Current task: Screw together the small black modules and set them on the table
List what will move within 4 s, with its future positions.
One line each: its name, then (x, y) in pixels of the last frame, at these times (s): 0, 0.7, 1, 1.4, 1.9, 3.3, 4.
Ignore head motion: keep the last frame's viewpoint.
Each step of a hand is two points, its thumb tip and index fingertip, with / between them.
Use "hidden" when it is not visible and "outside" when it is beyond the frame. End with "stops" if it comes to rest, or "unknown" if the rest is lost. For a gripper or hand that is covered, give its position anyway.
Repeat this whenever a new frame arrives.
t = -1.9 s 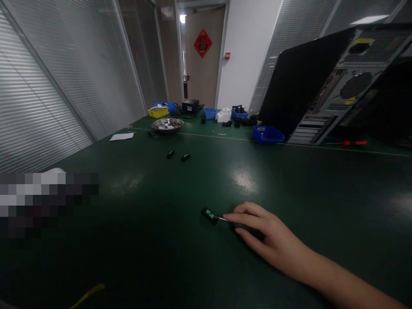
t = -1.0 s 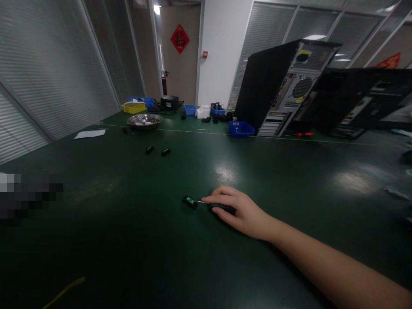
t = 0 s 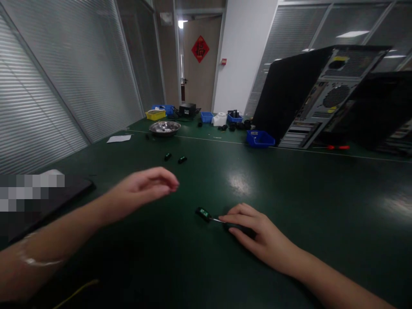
dark-handled screwdriver: (234, 227) (235, 222) (234, 224) (234, 223) (232, 224) (232, 216) (237, 222)
small black module with green circuit board: (203, 214) (206, 221) (206, 222) (207, 220) (208, 221) (205, 218) (212, 224)
right hand: (232, 229)/(218, 221) (233, 228)/(218, 219) (232, 229)/(215, 220) (232, 227)/(216, 217) (229, 228)/(212, 212) (232, 223)/(218, 204) (237, 226)/(220, 216)

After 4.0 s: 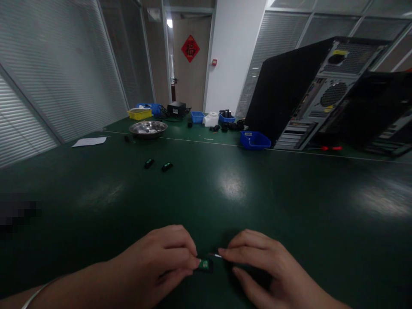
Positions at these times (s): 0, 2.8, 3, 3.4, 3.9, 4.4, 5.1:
dark-handled screwdriver: (239, 266) hidden (236, 258) stops
small black module with green circuit board: (203, 264) (195, 252) (194, 255) (196, 252) (196, 245) (197, 249) (200, 265)
left hand: (186, 267)/(199, 278) (182, 263)/(199, 250) (186, 268)/(201, 250) (178, 244)/(202, 258) (177, 245)/(197, 266) (171, 250)/(195, 265) (182, 267)/(208, 257)

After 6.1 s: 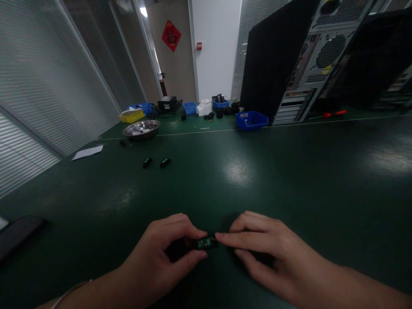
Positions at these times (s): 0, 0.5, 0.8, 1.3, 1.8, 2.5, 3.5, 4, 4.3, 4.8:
dark-handled screwdriver: (241, 249) (240, 248) (242, 253) (241, 253) (241, 253) (240, 250) (240, 250) (240, 249) (240, 249) (242, 238)
small black module with green circuit board: (205, 243) (203, 237) (207, 238) (208, 238) (209, 236) (207, 227) (210, 232) (210, 232) (210, 232) (195, 241)
left hand: (202, 251)/(209, 244) (206, 248)/(210, 241) (209, 239)/(215, 233) (211, 237)/(213, 233) (213, 237)/(213, 232) (207, 226)/(208, 221) (211, 232)/(213, 227) (211, 232)/(213, 227) (210, 232)/(211, 228) (195, 246)/(199, 239)
right hand: (240, 251)/(210, 242) (237, 249)/(208, 236) (237, 253)/(206, 236) (234, 252)/(206, 237) (236, 251)/(208, 236) (235, 248)/(208, 232) (233, 254)/(210, 243) (233, 256)/(209, 243) (232, 254)/(210, 243) (234, 245)/(214, 231)

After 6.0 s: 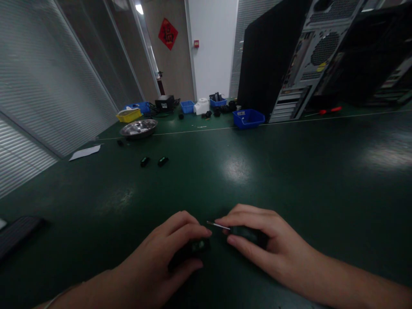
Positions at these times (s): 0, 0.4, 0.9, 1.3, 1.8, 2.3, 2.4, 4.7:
dark-handled screwdriver: (237, 230) (235, 238) (234, 244) (233, 245) (233, 243) (234, 245) (234, 245) (238, 235)
small black module with green circuit board: (200, 245) (200, 246) (203, 235) (205, 233) (204, 231) (203, 229) (204, 229) (122, 174)
left hand: (194, 259)/(212, 238) (202, 256)/(207, 244) (203, 242)/(207, 234) (207, 237)/(209, 227) (204, 234)/(205, 226) (203, 230)/(204, 221) (203, 229)/(203, 220) (120, 169)/(118, 169)
right hand: (227, 237)/(211, 229) (228, 245)/(207, 229) (229, 248)/(205, 238) (230, 247)/(205, 234) (227, 246)/(204, 233) (230, 247)/(205, 233) (230, 248)/(205, 234) (230, 242)/(217, 238)

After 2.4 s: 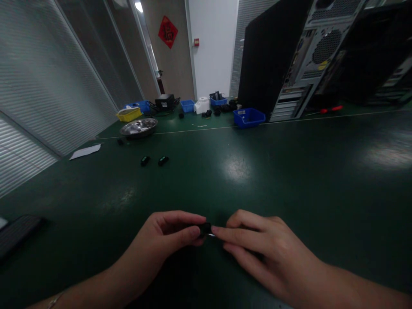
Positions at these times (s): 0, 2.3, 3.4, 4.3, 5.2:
dark-handled screwdriver: (234, 244) (239, 234) (237, 233) (237, 233) (239, 237)
small black module with green circuit board: (204, 228) (122, 173) stops
left hand: (203, 229)/(204, 219) (121, 168)/(118, 168) (119, 175)/(124, 171) (120, 176)/(124, 172) (123, 175)/(124, 172)
right hand: (230, 247)/(205, 233) (230, 241)/(218, 237) (230, 239)/(216, 236) (229, 238)/(216, 237) (231, 242)/(217, 238)

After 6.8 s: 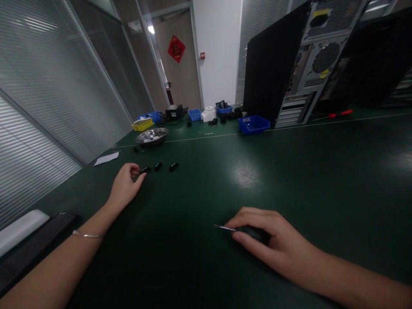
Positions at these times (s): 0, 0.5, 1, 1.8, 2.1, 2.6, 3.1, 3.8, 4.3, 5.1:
dark-handled screwdriver: (241, 231) (241, 231) (240, 230) (240, 228) (243, 233) (240, 229) (241, 224) (240, 225) (238, 240) (237, 239)
small black module with green circuit board: (158, 167) (158, 167) (177, 188) (215, 231) (215, 232) (215, 232) (213, 232) (210, 237) (207, 241) (209, 243)
left hand: (146, 173)/(141, 168) (158, 179)/(160, 174) (170, 199)/(176, 197) (196, 242)/(215, 235) (197, 244)/(215, 234) (196, 244)/(216, 233) (197, 244)/(216, 234) (196, 240)/(213, 242) (202, 245)/(205, 239) (201, 250)/(210, 236)
right hand: (233, 234)/(223, 234) (233, 235)/(222, 235) (232, 235)/(221, 233) (241, 231)/(221, 226) (240, 234)/(225, 234) (237, 233)/(221, 231) (240, 228)/(226, 224) (238, 228)/(222, 224) (236, 243)/(218, 244) (234, 241)/(217, 241)

